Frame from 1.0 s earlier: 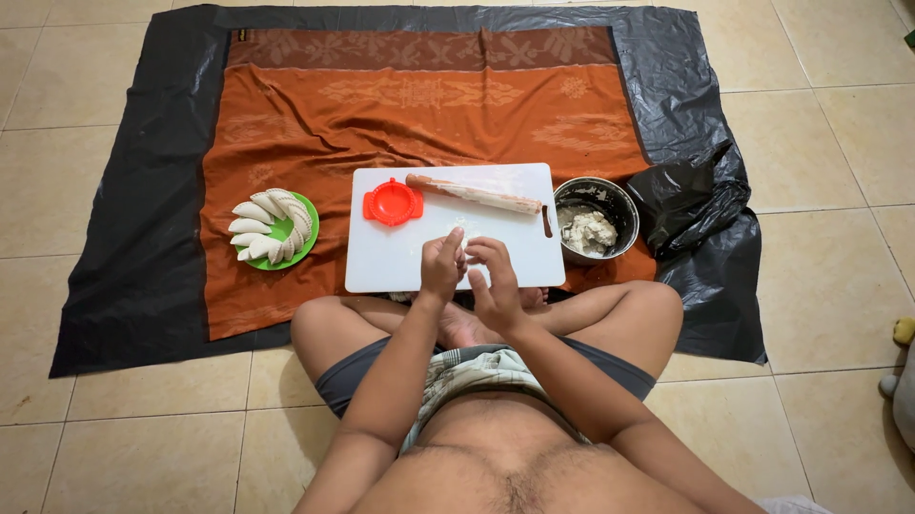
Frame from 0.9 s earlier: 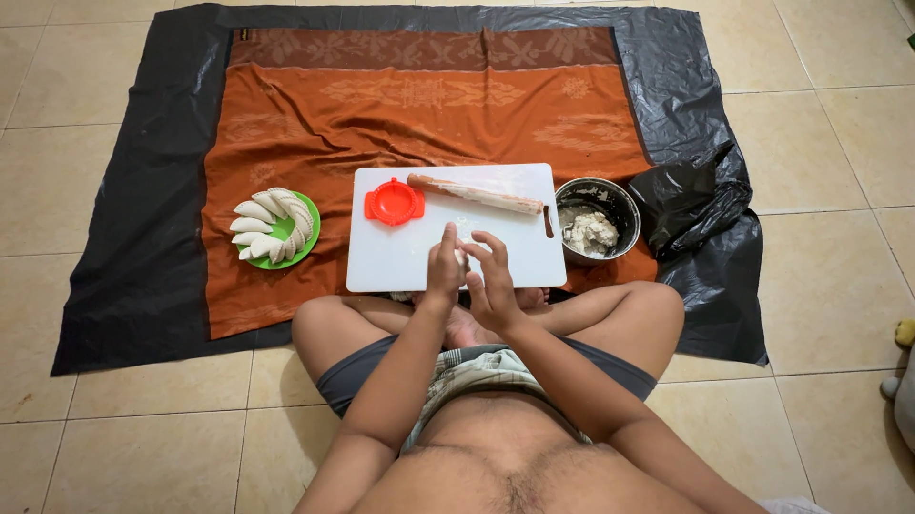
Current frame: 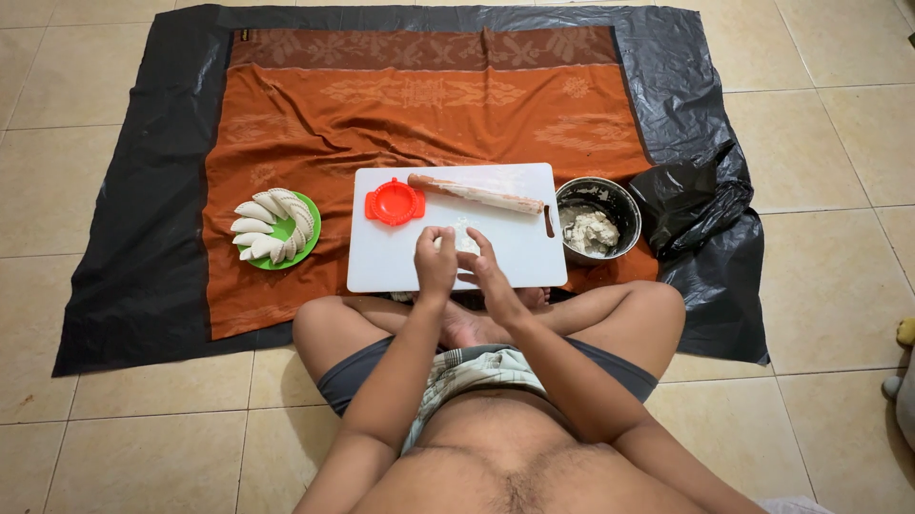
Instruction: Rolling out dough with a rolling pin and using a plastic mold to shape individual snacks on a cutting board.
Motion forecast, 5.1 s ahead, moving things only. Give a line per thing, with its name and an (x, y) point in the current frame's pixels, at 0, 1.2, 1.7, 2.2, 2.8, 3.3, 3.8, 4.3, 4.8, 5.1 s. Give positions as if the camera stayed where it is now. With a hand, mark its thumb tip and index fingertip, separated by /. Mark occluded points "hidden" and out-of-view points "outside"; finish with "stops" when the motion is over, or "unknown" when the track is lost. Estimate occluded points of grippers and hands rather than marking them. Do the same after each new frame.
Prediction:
small white dough ball: (439, 247) (475, 251) (473, 262) (472, 262) (436, 248) (462, 262) (475, 264) (471, 256) (460, 268) (453, 276)
left hand: (450, 230)/(450, 237) (480, 245)/(474, 235) (457, 235)/(464, 256) (482, 251)/(477, 257) (447, 229)/(449, 245) (455, 229)/(460, 243) (474, 242)/(474, 251) (481, 251)/(473, 244) (437, 232)/(439, 265) (432, 232)/(446, 243)
right hand: (482, 255)/(470, 228) (497, 238)/(491, 230) (470, 264)/(466, 240) (477, 251)/(491, 263) (489, 253)/(468, 237) (475, 259)/(463, 251) (472, 263)/(484, 249) (494, 248)/(484, 239) (479, 272)/(464, 242) (459, 261)/(458, 266)

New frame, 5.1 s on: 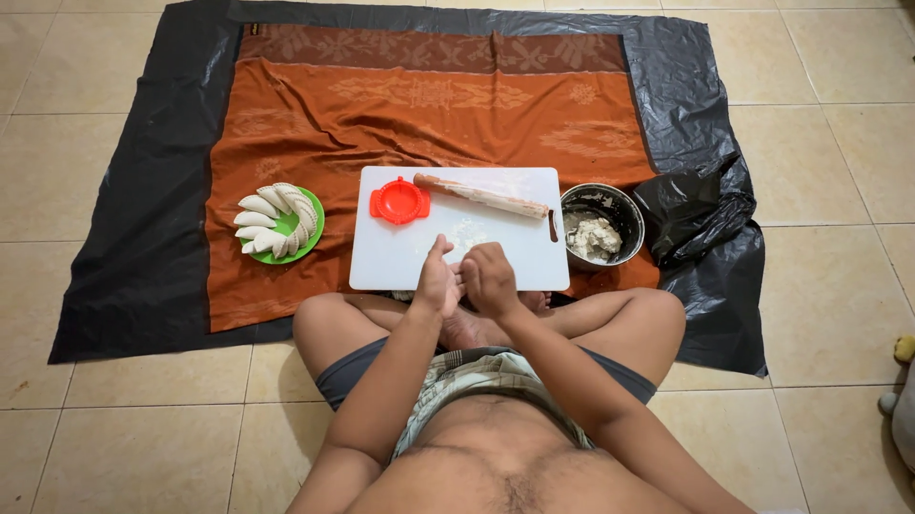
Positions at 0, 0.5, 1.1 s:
small white dough ball: (457, 276) (495, 272) (450, 258)
left hand: (438, 231)/(451, 242) (482, 252)/(477, 241) (461, 235)/(456, 268)
right hand: (464, 261)/(462, 266) (497, 235)/(498, 240) (467, 264)/(467, 243)

